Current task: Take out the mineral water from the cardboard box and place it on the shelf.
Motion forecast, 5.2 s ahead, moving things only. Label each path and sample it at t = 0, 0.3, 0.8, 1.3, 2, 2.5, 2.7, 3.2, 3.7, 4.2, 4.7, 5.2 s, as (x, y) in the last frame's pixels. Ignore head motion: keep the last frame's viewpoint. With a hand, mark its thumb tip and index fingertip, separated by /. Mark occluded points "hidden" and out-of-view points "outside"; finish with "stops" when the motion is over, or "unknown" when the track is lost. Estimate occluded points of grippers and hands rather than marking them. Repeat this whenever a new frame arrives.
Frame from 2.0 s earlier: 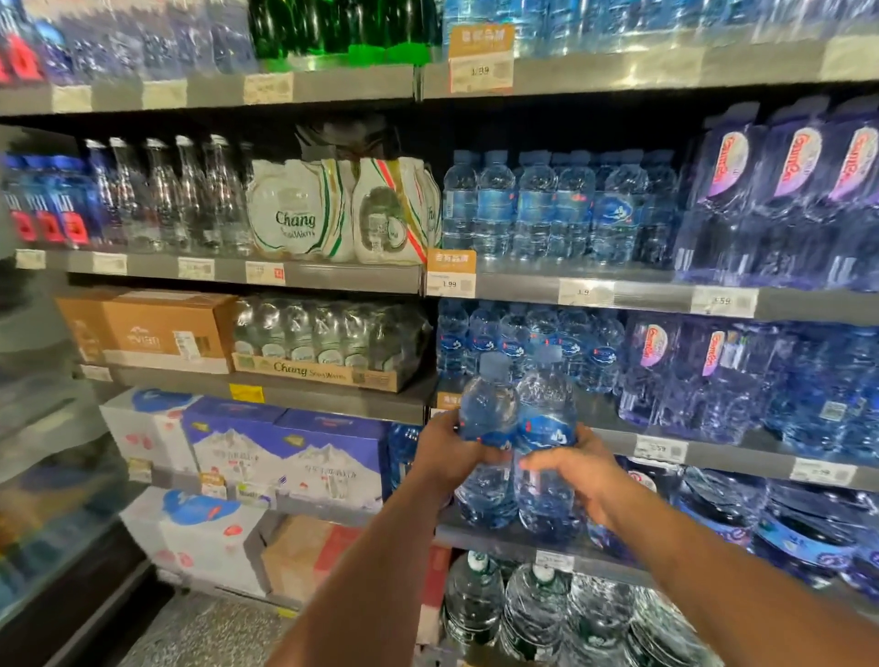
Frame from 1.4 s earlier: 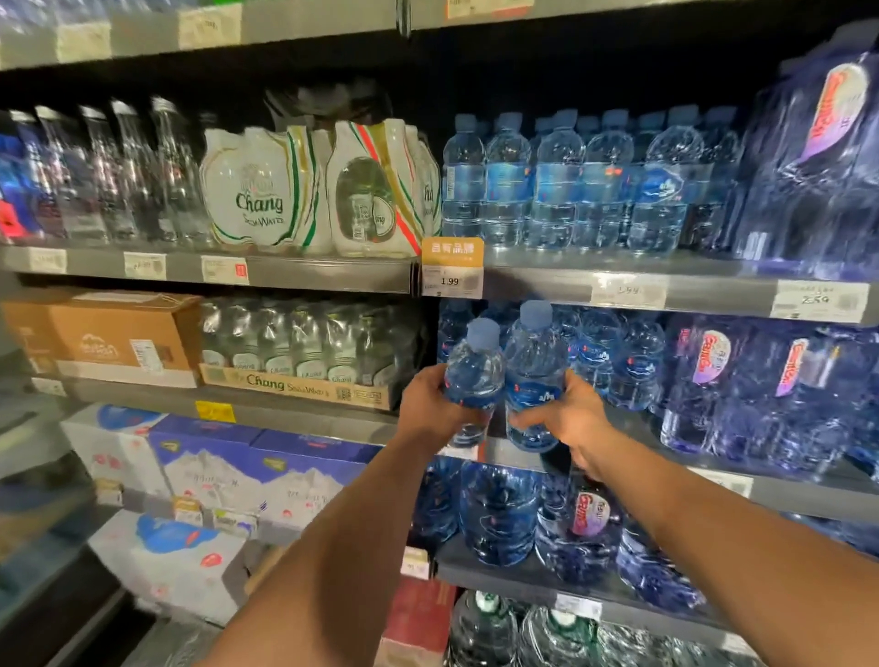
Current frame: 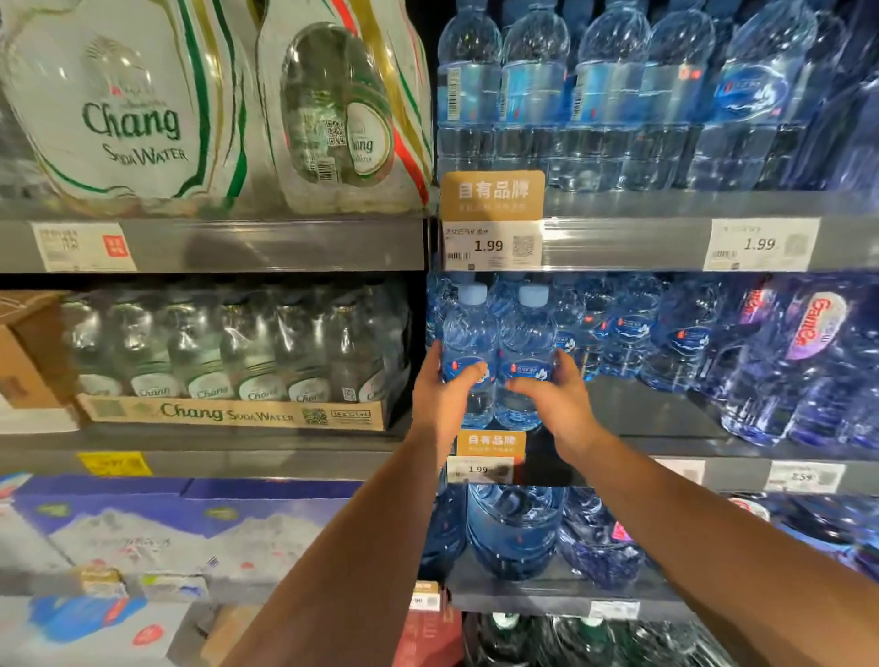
small blue-label water bottle: (526, 358) (525, 359) (518, 354) (509, 352) stops
left hand: (484, 367)/(469, 340) (453, 338)/(453, 343) (441, 331)/(445, 337) (485, 389)/(462, 397) outside/(637, 654) outside outside outside outside outside outside outside
right hand: (504, 383)/(539, 352) (545, 344)/(538, 347) (551, 334)/(540, 346) (582, 384)/(586, 400) outside/(794, 629) outside outside outside outside outside outside outside

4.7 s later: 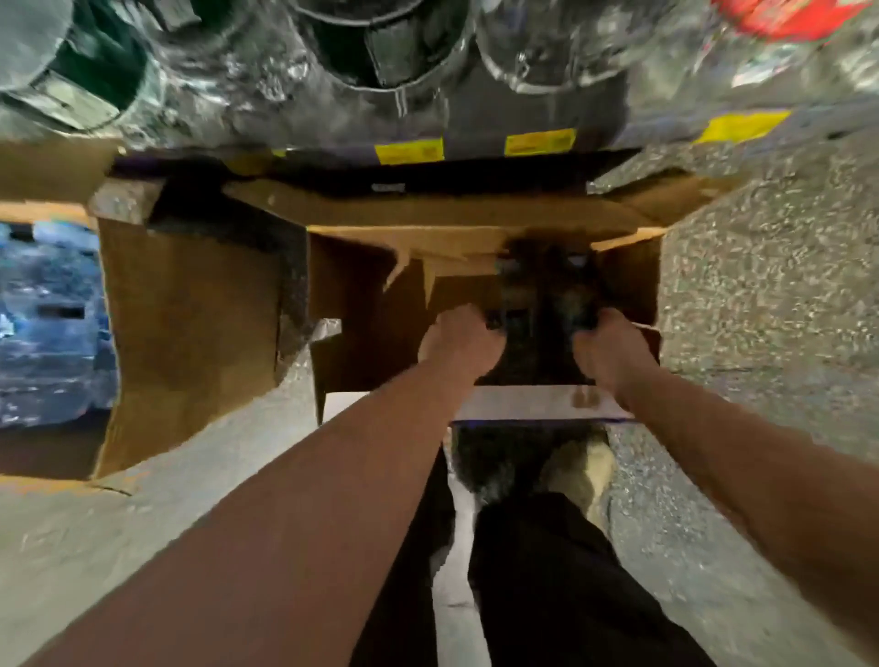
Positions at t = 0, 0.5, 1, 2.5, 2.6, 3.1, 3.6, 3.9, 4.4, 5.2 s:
small blue-label water bottle: (516, 314) (496, 317) (510, 323) (384, 306) (286, 312) hidden hidden hidden hidden hidden
small blue-label water bottle: (574, 311) (561, 315) (561, 320) (585, 315) (549, 332) hidden hidden hidden hidden hidden
left hand: (501, 326)/(490, 331) (510, 343)/(492, 324) (521, 343)/(487, 324) (452, 364)/(334, 314) (338, 430)/(213, 328) unknown
right hand: (582, 336)/(575, 333) (542, 343)/(569, 327) (527, 342)/(560, 325) (454, 506)/(495, 339) unknown

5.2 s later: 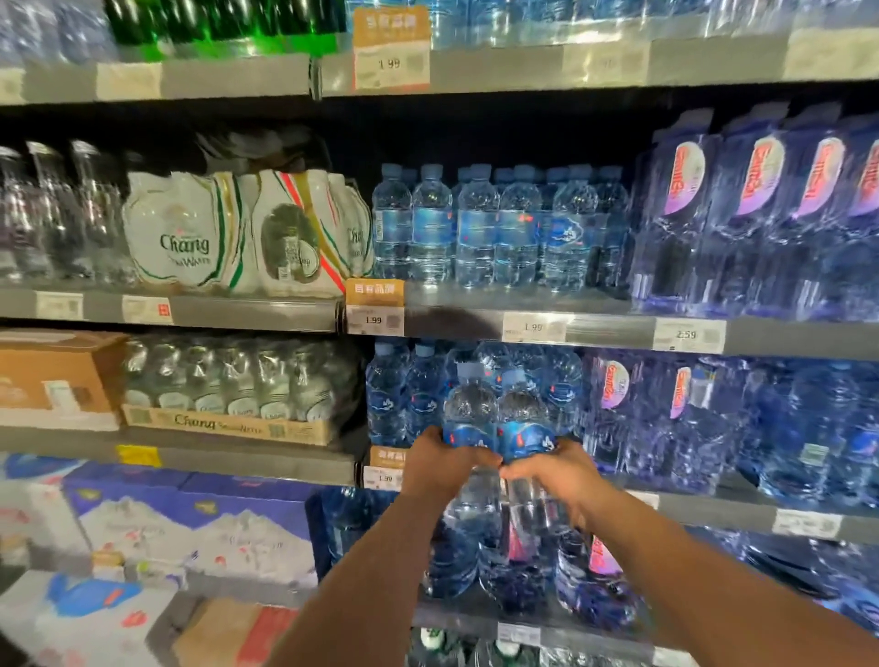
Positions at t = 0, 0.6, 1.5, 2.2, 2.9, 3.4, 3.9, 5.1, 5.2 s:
small blue-label water bottle: (471, 440) (471, 398) (468, 407) (465, 404) stops
small blue-label water bottle: (527, 447) (519, 399) (509, 408) (507, 407) (502, 396) stops
left hand: (501, 456)/(459, 438) (490, 405)/(464, 387) (482, 421)/(449, 396) (470, 419)/(447, 401) (469, 515)/(452, 504) outside outside outside outside
right hand: (499, 474)/(535, 444) (488, 413)/(521, 391) (483, 432)/(514, 407) (486, 434)/(519, 416) (532, 525)/(537, 509) outside outside outside outside

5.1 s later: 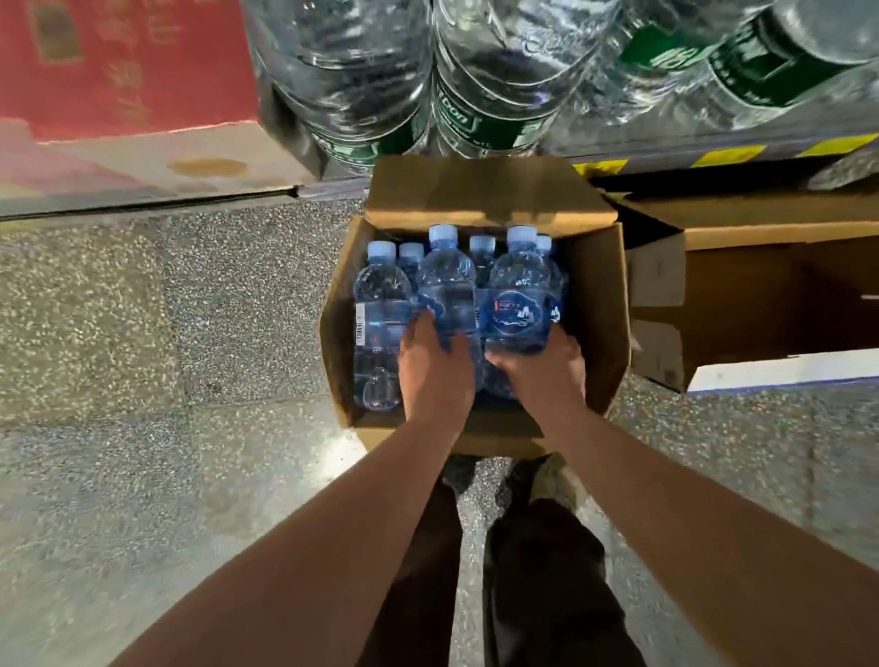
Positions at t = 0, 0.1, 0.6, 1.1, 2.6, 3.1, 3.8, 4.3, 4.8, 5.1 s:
small blue-label water bottle: (448, 305) (447, 308) (457, 310) (473, 315) hidden hidden hidden hidden hidden hidden
small blue-label water bottle: (518, 311) (519, 311) (518, 313) (553, 313) hidden hidden hidden hidden hidden hidden
left hand: (456, 332)/(432, 310) (462, 331)/(430, 314) (482, 320)/(435, 312) (511, 341)/(447, 317) unknown
right hand: (486, 348)/(529, 326) (494, 346)/(531, 323) (481, 341)/(517, 325) (520, 365)/(544, 333) unknown

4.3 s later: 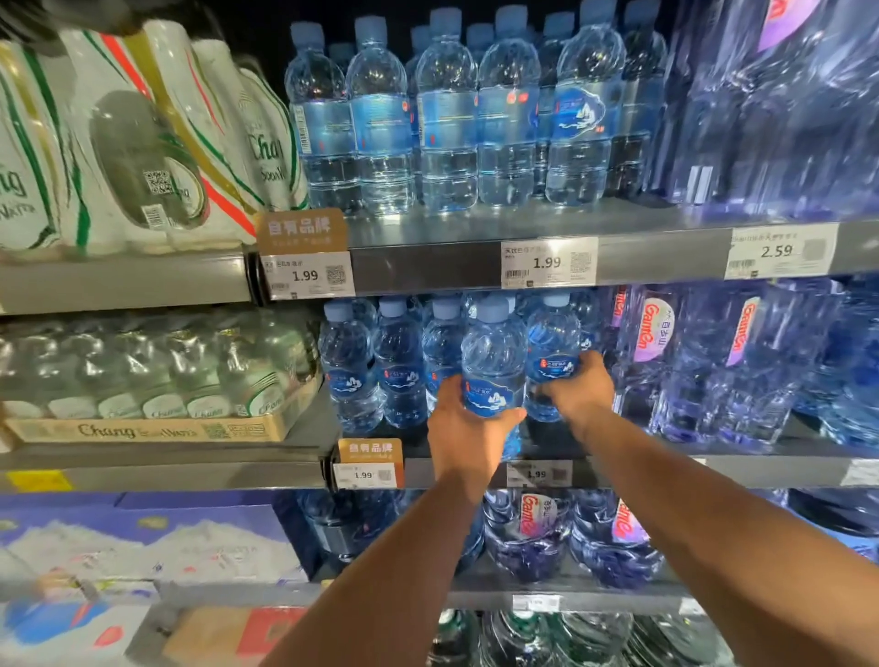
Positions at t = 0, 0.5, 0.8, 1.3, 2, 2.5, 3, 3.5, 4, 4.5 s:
small blue-label water bottle: (493, 381) (526, 371) (573, 368) (582, 379) (581, 376) (583, 375) (583, 375) (583, 375) hidden hidden
left hand: (523, 410)/(482, 385) (564, 401)/(521, 384) (560, 359)/(573, 386) (540, 367)/(555, 373) (561, 372)/(576, 384) (547, 538)/(516, 525) outside outside outside outside
right hand: (533, 393)/(565, 363) (578, 424)/(556, 396) (597, 408)/(579, 386) (621, 399)/(600, 390) (634, 392)/(611, 399) (607, 519)/(612, 510) outside outside outside outside

